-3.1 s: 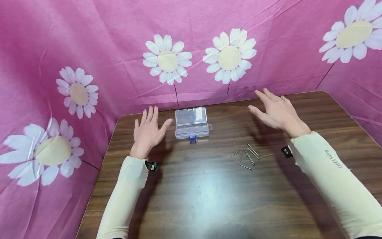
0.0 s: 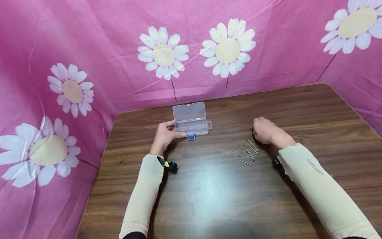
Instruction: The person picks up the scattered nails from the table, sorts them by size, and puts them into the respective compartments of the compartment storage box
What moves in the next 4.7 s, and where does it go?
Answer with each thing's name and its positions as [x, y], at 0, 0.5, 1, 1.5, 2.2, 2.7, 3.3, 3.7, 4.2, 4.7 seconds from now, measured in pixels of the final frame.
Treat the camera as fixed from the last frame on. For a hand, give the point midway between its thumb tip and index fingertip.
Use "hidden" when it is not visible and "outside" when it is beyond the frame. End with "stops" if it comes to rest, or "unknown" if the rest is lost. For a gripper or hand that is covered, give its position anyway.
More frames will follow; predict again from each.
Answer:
short thin nail: hidden [251, 126] [242, 120] [227, 118] [206, 119] [197, 124] hidden hidden hidden hidden
right hand: [263, 129] [261, 127] [251, 120] [234, 116] [214, 118] [205, 124] [203, 127] [211, 124] [231, 127] [240, 143]

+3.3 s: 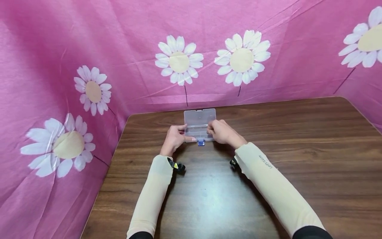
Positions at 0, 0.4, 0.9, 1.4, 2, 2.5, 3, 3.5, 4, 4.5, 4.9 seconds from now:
medium thin nail: [244, 157] [244, 157] [244, 157] [244, 157] [242, 158] [240, 155] [234, 144] [226, 140] [219, 135] [209, 132] [201, 132]
right hand: [214, 132] [222, 130] [242, 134] [250, 151] [253, 158] [256, 154] [246, 147] [238, 142] [230, 136] [218, 132] [210, 131]

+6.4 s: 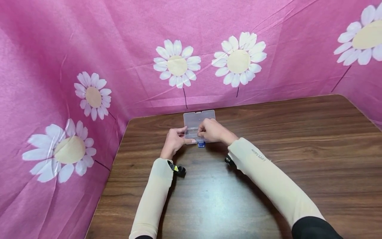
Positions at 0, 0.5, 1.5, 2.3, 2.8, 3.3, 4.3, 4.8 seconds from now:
long silver nail: [264, 155] [264, 155] [264, 155] [264, 154] [260, 147] [247, 142] [226, 132] [216, 131]
right hand: [204, 136] [224, 141] [263, 150] [268, 147] [262, 141] [256, 138] [238, 133] [226, 132]

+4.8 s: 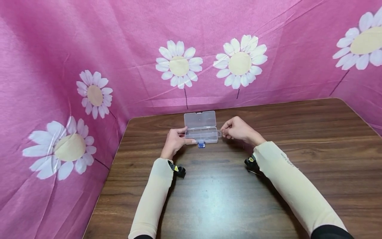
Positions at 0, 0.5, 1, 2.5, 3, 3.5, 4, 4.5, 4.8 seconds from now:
long silver nail: [216, 131] [204, 130] [201, 132] hidden hidden hidden hidden hidden hidden
right hand: [227, 133] [214, 129] [213, 130] [233, 137] [249, 146] [262, 154] [267, 160] [271, 162] [270, 162]

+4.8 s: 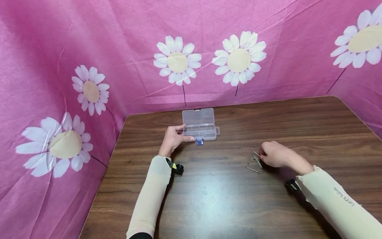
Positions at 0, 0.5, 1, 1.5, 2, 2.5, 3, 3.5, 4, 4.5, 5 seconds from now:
long silver nail: [257, 155] [252, 141] [238, 133] [222, 131] [210, 128] [201, 128] stops
right hand: [268, 159] [262, 145] [249, 136] [234, 132] [221, 129] [212, 128] [209, 127] [211, 126] [223, 130] [236, 135] [248, 145]

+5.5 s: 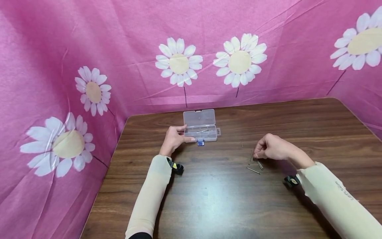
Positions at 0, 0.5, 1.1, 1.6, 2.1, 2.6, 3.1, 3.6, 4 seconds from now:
long silver nail: [260, 164] [257, 160] [257, 159] [251, 149] [240, 142] [226, 135] [212, 131] [205, 129] [204, 129]
right hand: [261, 158] [266, 169] [268, 167] [263, 154] [251, 145] [237, 137] [223, 132] [215, 129] [214, 127]

